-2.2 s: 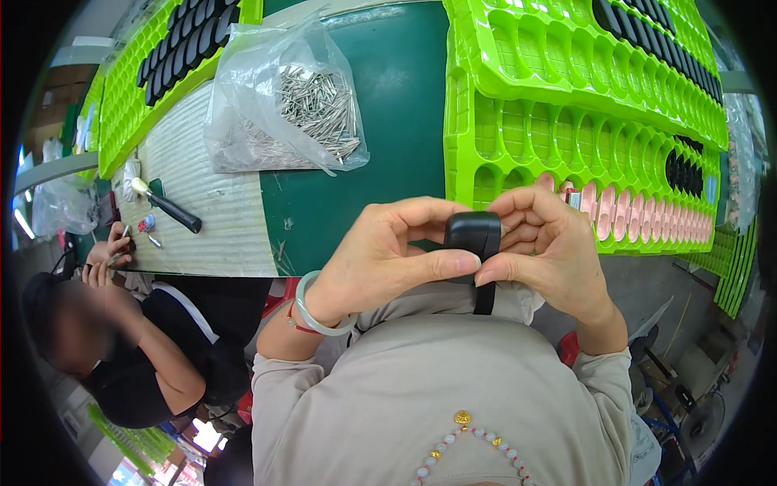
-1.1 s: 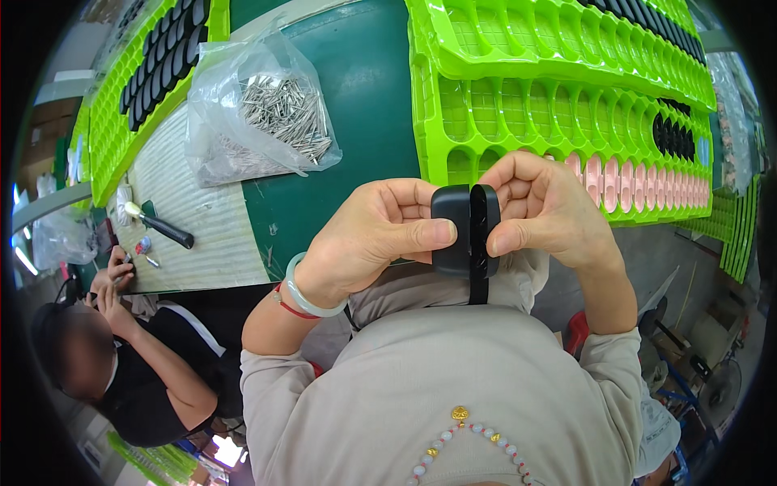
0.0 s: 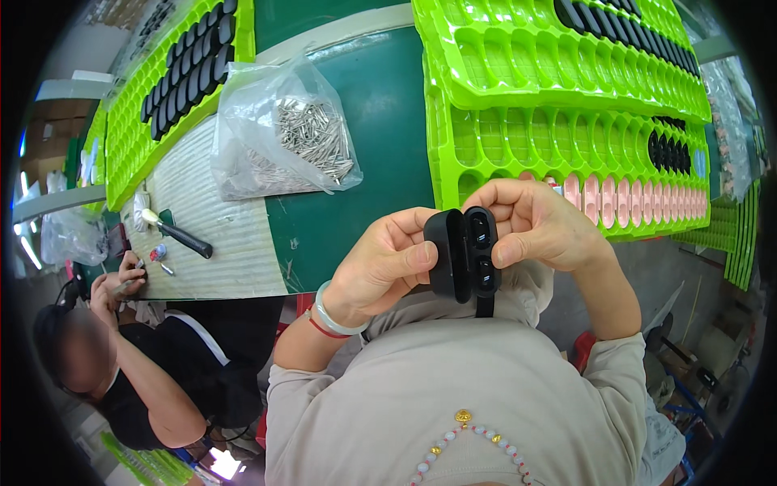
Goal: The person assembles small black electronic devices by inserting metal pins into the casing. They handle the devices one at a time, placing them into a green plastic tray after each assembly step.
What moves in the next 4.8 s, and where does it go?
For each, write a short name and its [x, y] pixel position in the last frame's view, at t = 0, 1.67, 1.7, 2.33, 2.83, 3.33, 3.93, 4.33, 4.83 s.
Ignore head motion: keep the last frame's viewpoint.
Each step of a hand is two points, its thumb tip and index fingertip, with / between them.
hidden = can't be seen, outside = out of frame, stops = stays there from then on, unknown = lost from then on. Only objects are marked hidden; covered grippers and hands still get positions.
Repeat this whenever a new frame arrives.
black earbud case with hinged lid: [461, 254] outside outside outside stops
black earbud case lid: [653, 148] [653, 148] [653, 148] [653, 148] [653, 148] [653, 148] [653, 148] [644, 153] [632, 222]
small metal pin: hidden hidden hidden hidden [371, 146] [581, 208] [651, 218] [648, 225] [645, 236]
left hand: [433, 250]/[454, 226] [359, 134]/[356, 132] [358, 133]/[355, 132] [345, 134]/[340, 132] [334, 140]/[353, 143] [571, 192]/[568, 187] [651, 191]/[655, 184] [647, 148]/[649, 148] [633, 202]/[633, 198]
right hand: [494, 267]/[462, 209] outside outside [389, 41]/[366, 18] [441, 175]/[433, 141] [592, 230]/[582, 215] [654, 226]/[644, 220] [654, 223]/[644, 222] [650, 248]/[643, 248]

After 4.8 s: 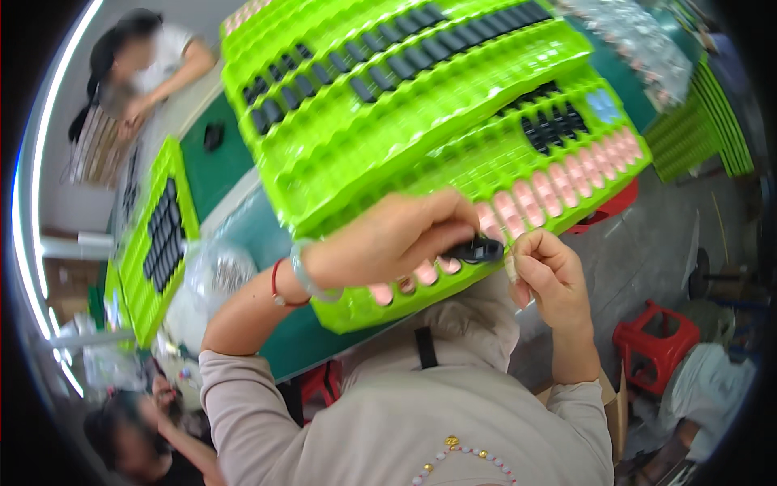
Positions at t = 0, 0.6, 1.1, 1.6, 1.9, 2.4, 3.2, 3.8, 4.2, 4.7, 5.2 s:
black earbud case lid: [474, 250] [344, 377] [337, 383] [343, 383] [347, 384] [362, 390] [363, 383] [319, 306] [413, 188] [459, 184] [379, 285]
black earbud case body: [363, 89] [363, 89] [363, 89] [363, 89] [363, 89] [363, 89] [363, 89] [363, 89] [363, 89] [372, 100] [335, 293]
small metal pin: [506, 252] [361, 372] [353, 378] [361, 377] [367, 376] [369, 382] [366, 375] hidden hidden hidden hidden
left hand: [459, 233]/[464, 227] [346, 397]/[356, 368] [333, 399]/[350, 375] [339, 400]/[356, 375] [350, 402]/[356, 376] [367, 409]/[369, 384] [372, 401]/[366, 377] [341, 322]/[326, 293] [398, 208]/[386, 171] [376, 77]/[328, 72] [310, 293]/[334, 262]
right hand: [518, 260]/[513, 264] [366, 371]/[375, 373] [355, 377]/[366, 379] [368, 377]/[374, 378] [375, 376]/[381, 375] [379, 384]/[380, 376] [374, 373]/[370, 368] [339, 331]/[329, 276] [438, 185]/[417, 175] [479, 185]/[460, 166] [390, 284]/[370, 261]

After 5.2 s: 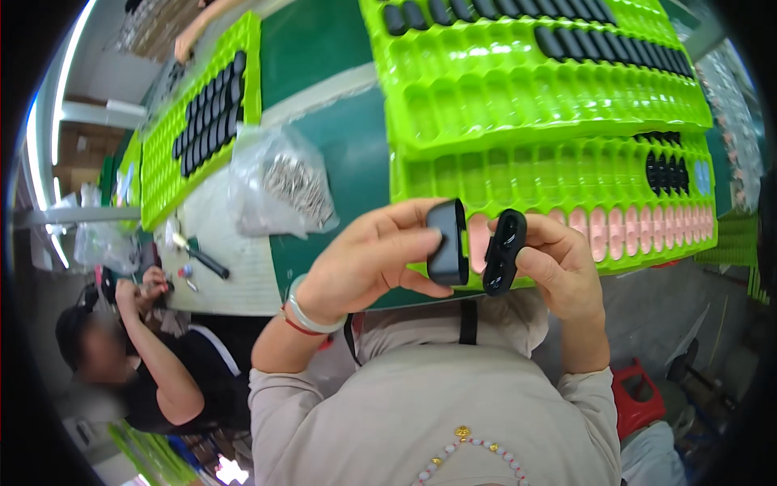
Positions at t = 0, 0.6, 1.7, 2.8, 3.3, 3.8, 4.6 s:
black earbud case lid: [504, 252] [403, 279] [409, 277] [400, 268] [380, 258] [309, 140] [313, 11]
black earbud case body: [447, 242] [397, 279] [407, 277] [390, 271] [365, 269] [312, 161] [308, 19]
left hand: [432, 235]/[456, 206] [394, 296]/[413, 249] [420, 291]/[422, 261] [401, 290]/[407, 254] [368, 272]/[390, 241] [354, 208]/[343, 165] [330, 197]/[324, 198]
right hand: [517, 256]/[499, 222] [437, 283]/[430, 259] [440, 287]/[440, 261] [425, 288]/[429, 264] [428, 250]/[420, 239] [397, 178]/[389, 164] [332, 21]/[333, 14]

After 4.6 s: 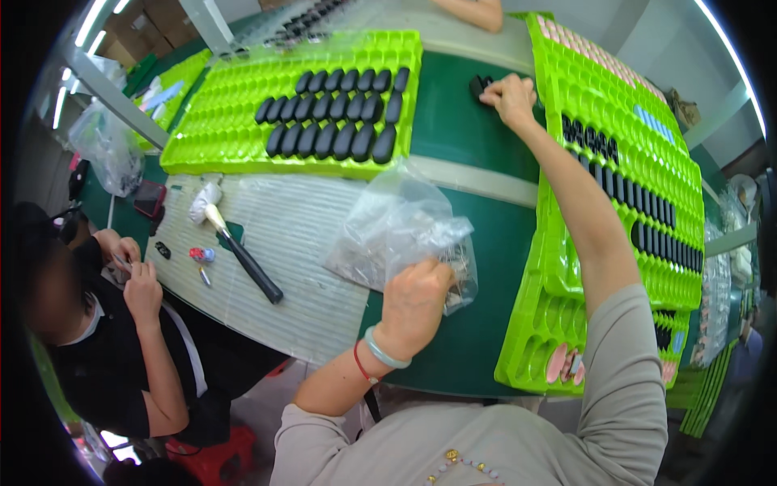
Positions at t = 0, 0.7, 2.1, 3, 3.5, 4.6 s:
black earbud case lid: [488, 86] [521, 109] hidden hidden hidden hidden
black earbud case body: [477, 89] [509, 103] hidden hidden hidden hidden
black earbud case lid: hidden hidden [651, 338] [527, 394] [491, 385] [482, 418]
small metal pin: hidden hidden [584, 407] [528, 388] [502, 382] [493, 414]
left hand: [452, 281]/[447, 279] [446, 275]/[446, 267] [647, 328]/[650, 328] [511, 404]/[521, 380] [482, 401]/[494, 376] [474, 433]/[486, 411]
right hand: [483, 100]/[487, 94] [506, 233]/[503, 213] [585, 413]/[584, 411] [540, 390]/[538, 388] [513, 386]/[513, 383] [503, 419]/[508, 412]

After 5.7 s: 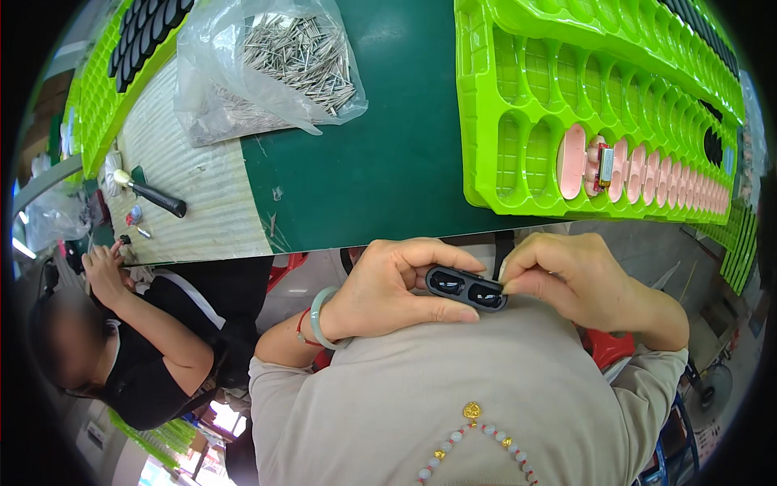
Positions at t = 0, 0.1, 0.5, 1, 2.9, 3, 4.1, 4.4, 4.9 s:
black earbud case lid: [466, 288] [468, 291] [475, 301] [486, 272] [597, 164] [613, 159] [651, 194] [540, 228] [500, 224]
black earbud case body: outside outside outside outside outside outside [585, 110] [479, 215] [460, 220]
small metal pin: [498, 284] [502, 289] [489, 291] [497, 257] hidden hidden hidden hidden hidden
left hand: [468, 316]/[478, 268] [466, 321]/[481, 273] [472, 327]/[487, 288] [474, 288]/[492, 251] [569, 198]/[565, 151] [596, 191]/[589, 147] [621, 82]/[611, 70] [478, 222]/[500, 189] [455, 226]/[475, 189]
right hand: [513, 288]/[513, 274] [514, 297]/[510, 281] [504, 295]/[499, 284] [513, 275]/[509, 253] [589, 216]/[587, 139] [603, 201]/[600, 136] [655, 212]/[651, 165] [548, 246]/[526, 197] [501, 245]/[487, 206]

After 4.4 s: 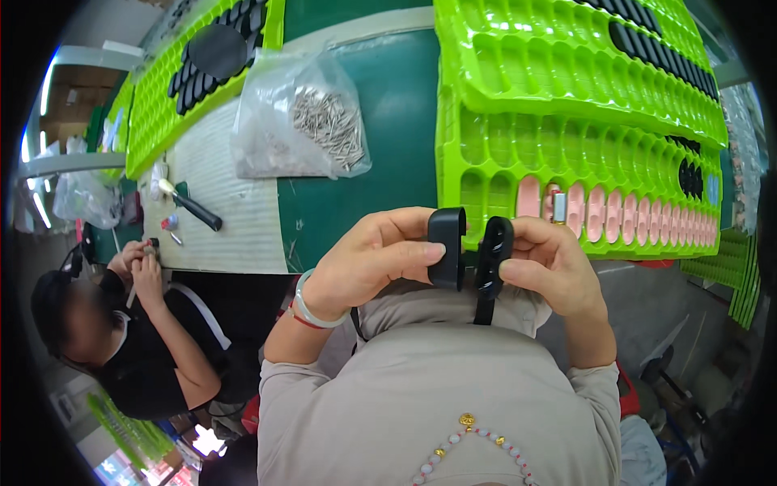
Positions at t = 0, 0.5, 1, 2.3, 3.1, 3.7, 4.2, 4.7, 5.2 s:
black earbud case lid: [494, 258] [454, 251] [457, 244] [466, 229] [402, 7] outside stops
black earbud case body: [446, 248] [422, 247] [434, 246] [430, 233] [380, 29] outside outside stops
small metal pin: hidden hidden hidden hidden hidden hidden hidden [378, 147] [586, 201]
left hand: [438, 247]/[462, 228] [421, 250]/[442, 228] [446, 253]/[452, 232] [422, 234]/[455, 218] [342, 145]/[336, 125] [360, 143]/[353, 145] [361, 143]/[353, 148] [364, 160]/[364, 140] [554, 157]/[572, 115]
right hand: [499, 270]/[483, 235] [457, 266]/[452, 241] [462, 262]/[464, 241] [473, 226]/[461, 232] [434, 48]/[428, 30] outside outside [441, 160]/[431, 123] [579, 236]/[593, 215]

